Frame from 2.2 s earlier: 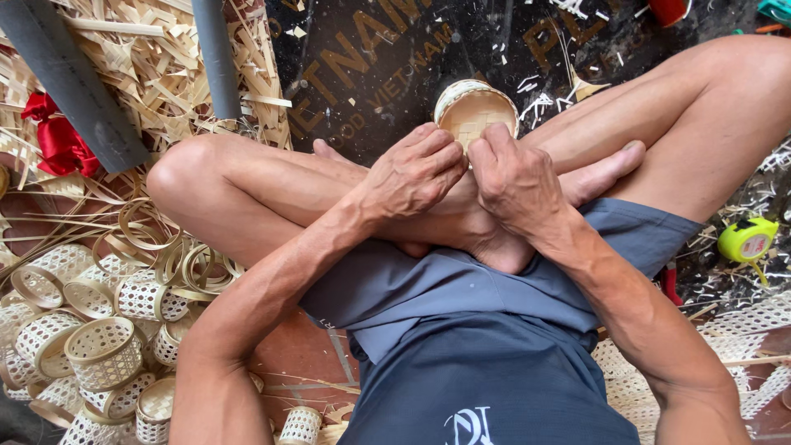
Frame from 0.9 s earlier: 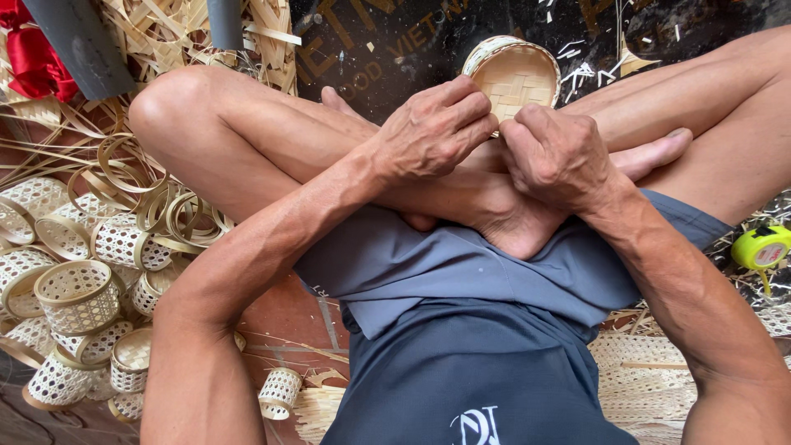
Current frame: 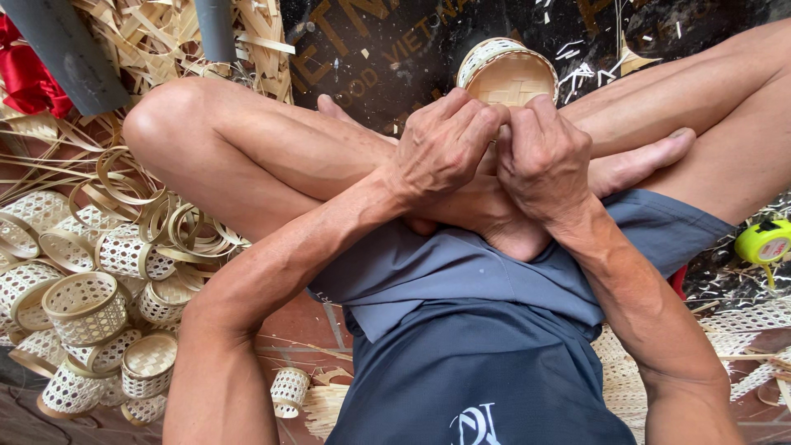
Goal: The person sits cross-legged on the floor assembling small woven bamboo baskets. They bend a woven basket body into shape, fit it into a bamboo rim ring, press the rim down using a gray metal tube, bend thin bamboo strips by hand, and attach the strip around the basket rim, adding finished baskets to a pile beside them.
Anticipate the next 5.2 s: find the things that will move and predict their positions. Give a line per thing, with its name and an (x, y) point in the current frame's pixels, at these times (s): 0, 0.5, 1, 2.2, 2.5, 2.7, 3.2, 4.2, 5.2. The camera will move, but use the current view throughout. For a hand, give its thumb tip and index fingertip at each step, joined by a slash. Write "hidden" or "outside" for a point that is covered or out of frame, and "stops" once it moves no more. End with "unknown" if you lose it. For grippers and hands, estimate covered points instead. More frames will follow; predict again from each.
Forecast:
left hand: (492, 138)/(499, 114) (487, 131)/(489, 122) (483, 131)/(483, 125) (488, 135)/(482, 124) (493, 131)/(487, 126) (495, 132)/(491, 128) (493, 130)/(491, 123) (498, 145)/(492, 132) (500, 132)/(494, 131)
right hand: (505, 125)/(509, 121) (507, 123)/(510, 117) (508, 121)/(512, 114) (518, 135)/(503, 125) (513, 135)/(514, 124) (519, 136)/(519, 127) (523, 136)/(521, 125) (528, 133)/(529, 127) (520, 135)/(519, 128)

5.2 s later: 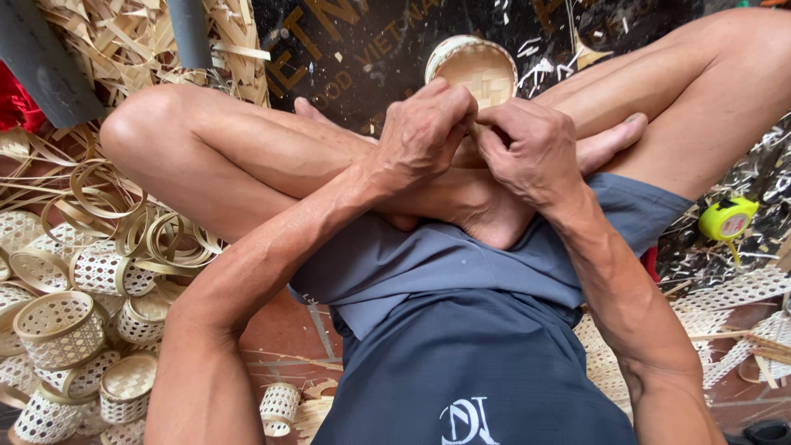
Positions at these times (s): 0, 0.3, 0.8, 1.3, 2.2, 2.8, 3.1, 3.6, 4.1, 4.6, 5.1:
small woven bamboo basket: (471, 78) (471, 81) (471, 79) (469, 76) (470, 75) (470, 78) (461, 70) (400, 50) (456, 90) (460, 102) (462, 106)
left hand: (468, 119)/(462, 118) (466, 123)/(460, 113) (461, 125)/(458, 112) (460, 120)/(454, 113) (461, 124)/(458, 114) (462, 124)/(456, 121) (451, 112)/(450, 101) (411, 100)/(411, 57) (438, 56)/(439, 40) (448, 63)/(448, 49) (454, 66)/(453, 57)
right hand: (487, 122)/(486, 115) (480, 127)/(484, 123) (478, 132)/(489, 131) (470, 128)/(488, 130) (482, 130)/(482, 121) (478, 133)/(484, 125) (495, 105)/(505, 101) (440, 68)/(447, 45) (470, 47)/(471, 35) (465, 62)/(467, 52) (473, 77)/(463, 57)

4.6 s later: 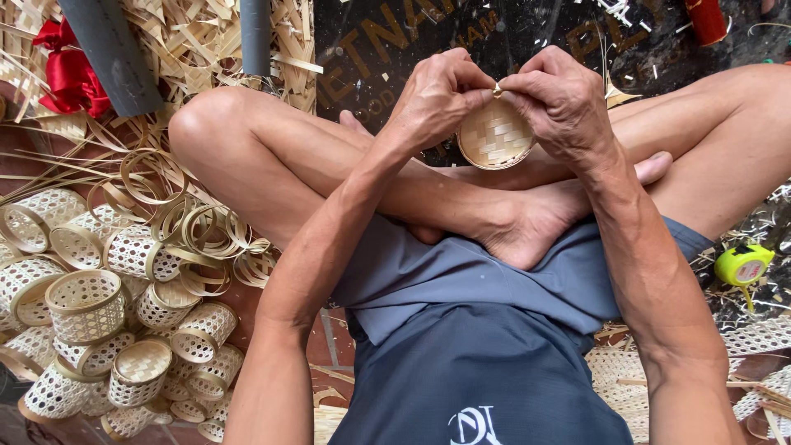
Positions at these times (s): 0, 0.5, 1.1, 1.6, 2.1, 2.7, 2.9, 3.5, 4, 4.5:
small woven bamboo basket: (496, 130) (496, 134) (499, 139) (500, 139) (499, 140) (497, 147) (496, 150) (498, 142) (496, 141) (517, 61)
left hand: (488, 93)/(489, 81) (493, 97)/(493, 89) (495, 107)/(490, 100) (493, 107)/(486, 104) (495, 103)/(486, 108) (486, 115)/(482, 109) (489, 112)/(485, 103) (467, 119)/(472, 105) (465, 121)/(465, 116) (469, 132)/(473, 120)
right hand: (504, 95)/(507, 85) (511, 108)/(504, 90) (514, 110)/(505, 94) (514, 111)/(504, 97) (508, 108)/(506, 100) (503, 112)/(503, 104) (504, 113)/(503, 107) (538, 129)/(536, 122) (540, 119)/(530, 119) (539, 104)/(554, 74)

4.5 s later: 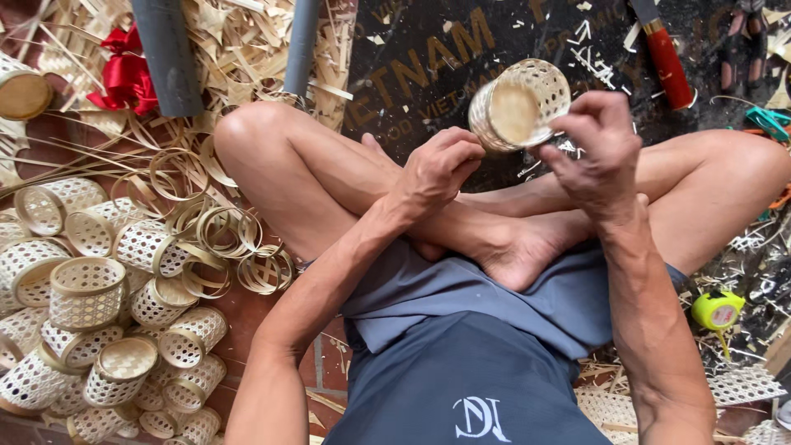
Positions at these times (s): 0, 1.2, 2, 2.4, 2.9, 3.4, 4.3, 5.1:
small woven bamboo basket: (519, 106) (496, 124) (521, 163) (530, 158) (538, 154) (532, 155) (543, 163) (559, 168)
narrow gray tube: (302, 46) (301, 3) (525, 124) (703, 220) (602, 189) (566, 173) (576, 167) (562, 190)
left hand: (474, 162)/(479, 152) (316, 18)/outside (495, 174)/(505, 134) (506, 199)/(524, 123) (546, 206)/(537, 112) (538, 202)/(535, 109) (535, 206)/(536, 108) (532, 213)/(535, 125)
right hand: (535, 145)/(549, 121) (630, 116)/(623, 86) unknown

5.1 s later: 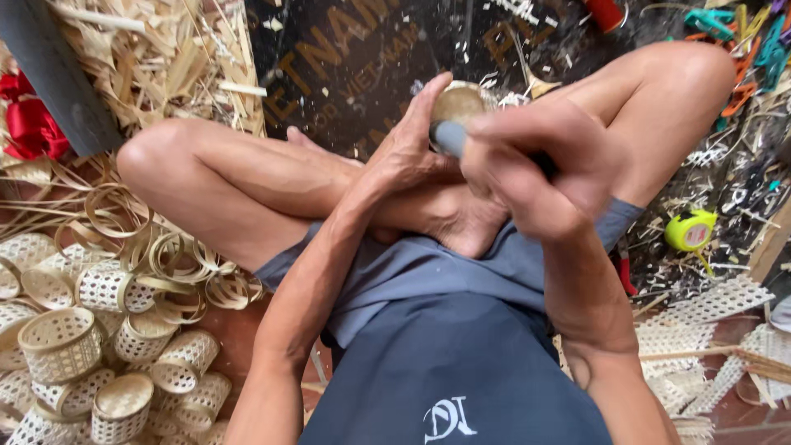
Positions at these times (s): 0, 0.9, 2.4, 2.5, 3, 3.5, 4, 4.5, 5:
small woven bamboo basket: (462, 116) (443, 117) (461, 155) (461, 155) hidden hidden hidden (430, 133) (413, 111)
narrow gray tube: (460, 142) (466, 120) (445, 111) (440, 115) (449, 104) (452, 115) (468, 111) (561, 164) (448, 158)
left hand: (467, 169)/(448, 73) (461, 164)/(445, 72) (473, 107)/(450, 72) (469, 112)/(450, 77) (459, 108)/(447, 78) (468, 111)/(462, 77) (472, 114)/(462, 83) (462, 91)/(485, 63) (430, 105)/(439, 74)
right hand: (497, 141)/(489, 121) (502, 107)/(482, 83) (471, 91)/(455, 79) (450, 111)/(437, 80) (423, 139)/(431, 86) (460, 132)/(479, 117) (457, 129)/(469, 84) (712, 235)/(658, 183) (519, 180)/(495, 151)

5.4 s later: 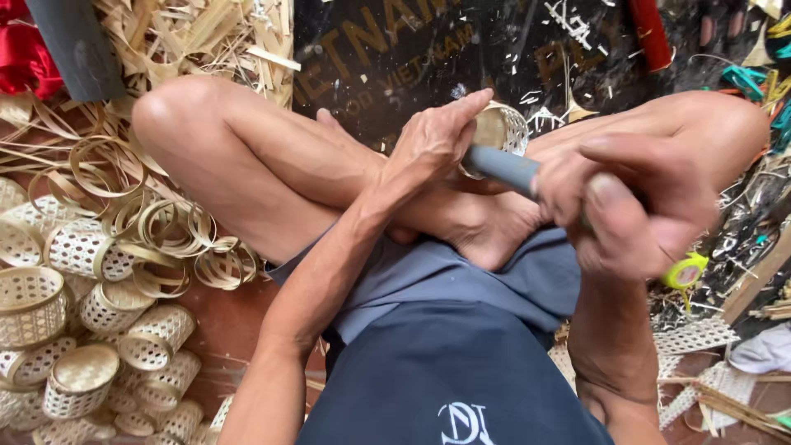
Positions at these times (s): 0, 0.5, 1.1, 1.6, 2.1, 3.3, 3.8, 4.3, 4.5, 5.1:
small woven bamboo basket: (493, 137) (496, 137) (488, 139) (495, 141) (479, 145) (477, 148) (503, 154) (502, 142) stops
narrow gray tube: (524, 177) (518, 175) (500, 160) (517, 159) (553, 196) (502, 165) (585, 199) (559, 196) (537, 172) (527, 168)
left hand: (468, 121)/(487, 90) (466, 123)/(485, 89) (476, 145)/(488, 95) (478, 114)/(499, 91) (446, 127)/(449, 102) (454, 125)/(476, 114) (485, 111)/(489, 76) (470, 129)/(484, 100) (487, 114)/(502, 89) (463, 125)/(473, 101)
right hand: (596, 180)/(594, 128) (554, 170)/(532, 136) (537, 155)/(510, 118) (599, 166)/(580, 126) (647, 260)/(611, 202) (559, 188)/(538, 147) (691, 262)/(691, 196) (607, 181)/(595, 105) (623, 180)/(613, 99) (595, 169)/(577, 105)

